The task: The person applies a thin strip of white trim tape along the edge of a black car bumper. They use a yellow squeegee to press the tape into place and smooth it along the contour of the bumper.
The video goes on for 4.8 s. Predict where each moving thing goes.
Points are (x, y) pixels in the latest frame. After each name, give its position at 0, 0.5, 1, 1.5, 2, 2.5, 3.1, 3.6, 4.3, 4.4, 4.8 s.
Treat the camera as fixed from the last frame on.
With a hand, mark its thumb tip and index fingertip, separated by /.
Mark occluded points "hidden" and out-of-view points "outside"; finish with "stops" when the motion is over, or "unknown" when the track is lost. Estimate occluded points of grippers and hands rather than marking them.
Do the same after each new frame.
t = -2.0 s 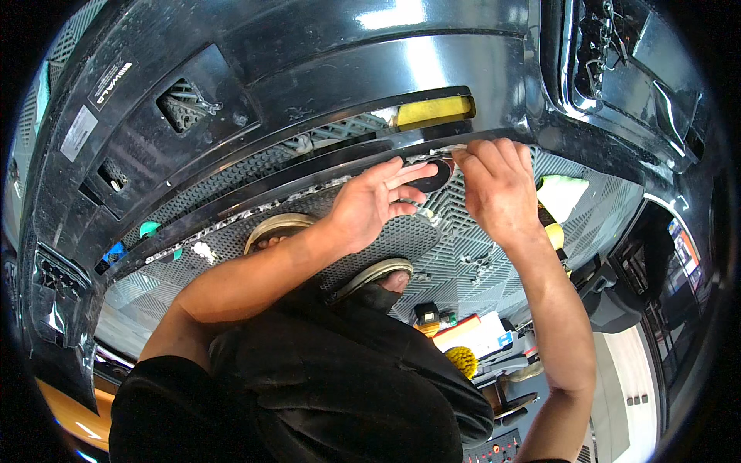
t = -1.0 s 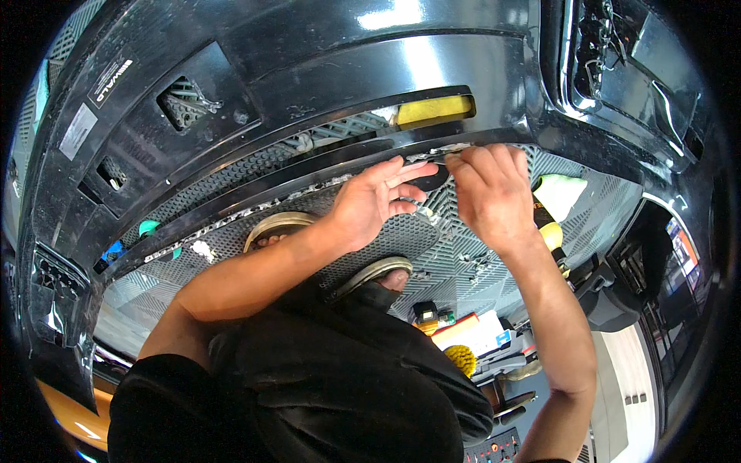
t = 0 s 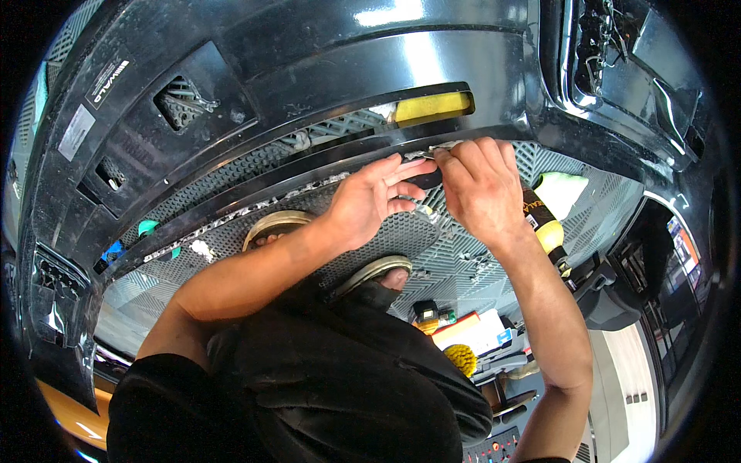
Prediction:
small metal razor blade: (430, 154) (448, 149) (481, 194) (477, 193) (466, 195) (509, 154) (495, 152) (478, 143) (471, 133) stops
left hand: (393, 152)/(426, 161) (398, 159)/(423, 182) (408, 147)/(425, 137) (419, 151)/(419, 143) (442, 129)/(455, 112) (451, 158)/(435, 143) (445, 131)/(443, 122) (467, 145)/(473, 125) (459, 124)/(459, 115) (459, 125)/(461, 115) (431, 139)/(432, 125)
right hand: (447, 177)/(443, 163) (471, 172)/(458, 152) (477, 208)/(481, 196) (470, 205)/(473, 194) (462, 206)/(467, 197) (501, 168)/(509, 151) (491, 157)/(486, 153) (486, 149)/(484, 136) (484, 134)/(481, 125) (491, 133)/(484, 126) (494, 130)/(482, 123)

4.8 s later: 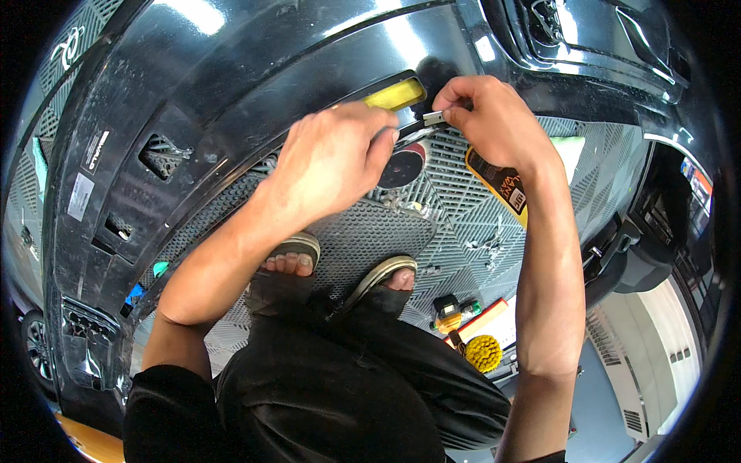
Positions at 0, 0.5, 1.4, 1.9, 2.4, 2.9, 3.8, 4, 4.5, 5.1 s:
small metal razor blade: (434, 118) (430, 130) (427, 141) (434, 145) (435, 145) (432, 149) (429, 146) (435, 145) (431, 146) (429, 146)
left hand: (389, 136)/(388, 122) (423, 135)/(420, 118) (414, 152)/(412, 147) (422, 158)/(421, 150) (423, 158)/(421, 152) (418, 160)/(417, 158) (417, 163)/(415, 161) (420, 162)/(422, 156) (417, 162)/(412, 162) (413, 160)/(407, 161)
right hand: (457, 109)/(445, 106) (444, 134)/(439, 123) (436, 143)/(419, 138) (449, 141)/(429, 140) (448, 140)/(432, 141) (444, 144)/(428, 143) stops

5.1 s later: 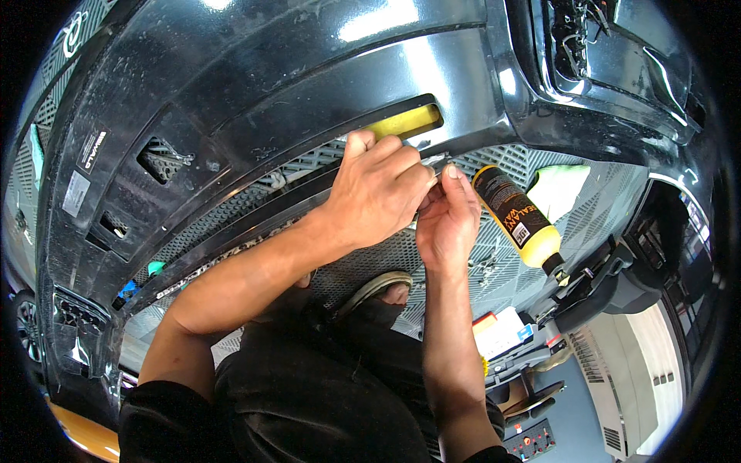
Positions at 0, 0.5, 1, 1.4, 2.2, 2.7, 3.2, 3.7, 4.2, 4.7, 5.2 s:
left hand: (423, 185)/(416, 186) (421, 186)/(419, 180) (416, 185)/(425, 173) (414, 185)/(424, 175) (424, 181)/(422, 170) (417, 183)/(419, 171) (422, 181)/(422, 170) (418, 182)/(418, 174) (424, 180)/(421, 171) (417, 187)/(415, 175) (420, 184)/(418, 177)
right hand: (452, 168)/(438, 163) (449, 170)/(436, 162) (448, 170)/(431, 156) (447, 170)/(428, 160) stops

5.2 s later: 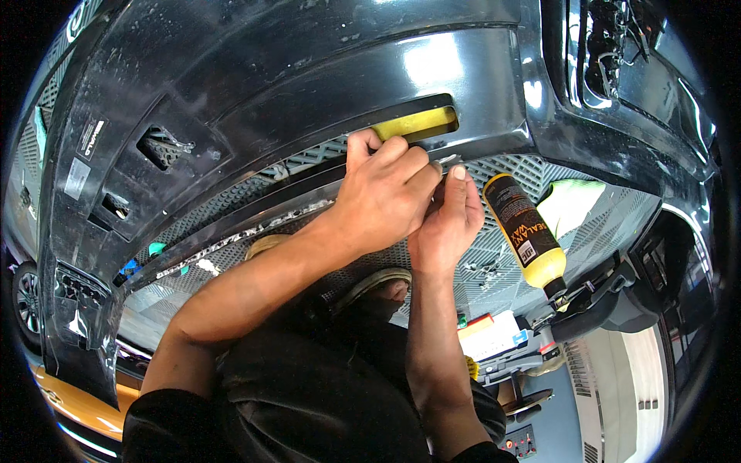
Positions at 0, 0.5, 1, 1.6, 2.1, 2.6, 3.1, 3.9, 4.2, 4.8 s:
small metal razor blade: (449, 168) (435, 174) (440, 171) (443, 169) (435, 173) (440, 167) (434, 174) (439, 172) (442, 164) (429, 172)
left hand: (428, 188)/(427, 180) (413, 191)/(415, 183) (415, 192)/(420, 179) (422, 191)/(424, 177) (410, 193)/(416, 179) (418, 190)/(421, 180) (414, 192)/(416, 180) (418, 197)/(422, 184) (421, 190)/(422, 181) (408, 193)/(412, 178)
right hand: (459, 170)/(435, 165) (446, 174)/(440, 161) (449, 171)/(438, 159) (452, 169)/(440, 161) (446, 171)/(437, 160) (451, 166)/(437, 159) (444, 173)/(436, 160) (449, 173)/(437, 162) (452, 163)/(435, 160) (437, 167)/(436, 154)

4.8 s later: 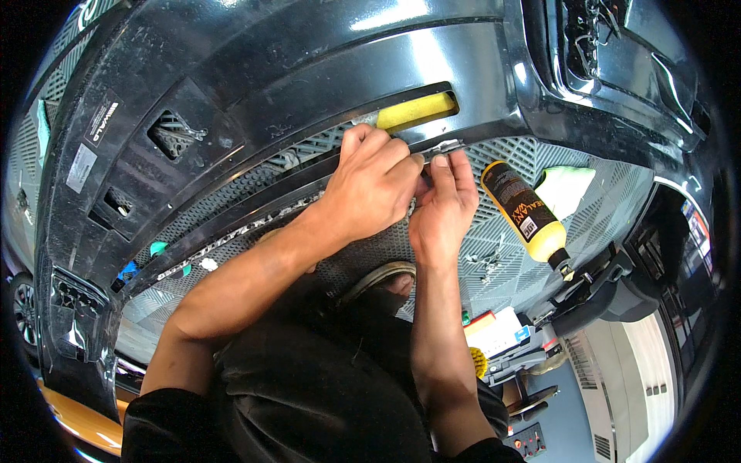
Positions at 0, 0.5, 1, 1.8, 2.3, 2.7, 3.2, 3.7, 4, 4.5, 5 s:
small metal razor blade: (431, 159) (434, 157) (438, 152) (426, 160) (427, 158) (429, 154) (433, 163) (435, 168) (444, 179) (422, 183) (420, 181)
left hand: (412, 179)/(416, 164) (413, 179)/(419, 163) (420, 177)/(420, 167) (402, 177)/(414, 164) (407, 178)/(413, 164) (410, 173)/(416, 158) (410, 180)/(419, 165) (414, 189)/(423, 175) (422, 151)/(440, 133) (440, 140)/(435, 132) (432, 127)/(438, 120)
right hand: (438, 154)/(436, 142) (441, 156)/(436, 144) (448, 150)/(435, 147) (433, 157)/(435, 141) (436, 157)/(436, 139) (435, 154)/(436, 141) (434, 161)/(443, 140) (444, 170)/(436, 178) (451, 176)/(448, 178) (428, 180)/(428, 183) (428, 178)/(425, 180)

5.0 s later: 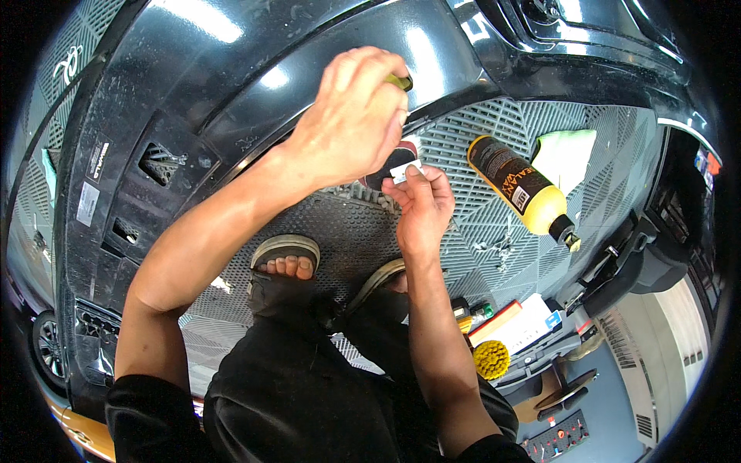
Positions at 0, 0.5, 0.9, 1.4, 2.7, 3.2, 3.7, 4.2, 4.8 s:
small metal razor blade: (404, 171) (407, 172) (436, 176) (443, 190) (438, 155) (426, 159) (432, 158) (437, 157) (422, 161)
left hand: (395, 112)/(397, 103) (331, 148)/(328, 175) (380, 247)/(379, 236) (370, 199)/(377, 157) (362, 170)/(372, 154) (364, 168)/(380, 148) (370, 172)/(366, 150) (346, 281)/(333, 277) (309, 245)/(302, 198)
right hand: (411, 167)/(409, 170) (415, 168)/(414, 172) (442, 174)/(446, 173) (434, 192)/(436, 186) (432, 163)/(430, 143) (421, 165)/(420, 145) (426, 168)/(425, 147) (432, 165)/(435, 153) (423, 172)/(425, 158)

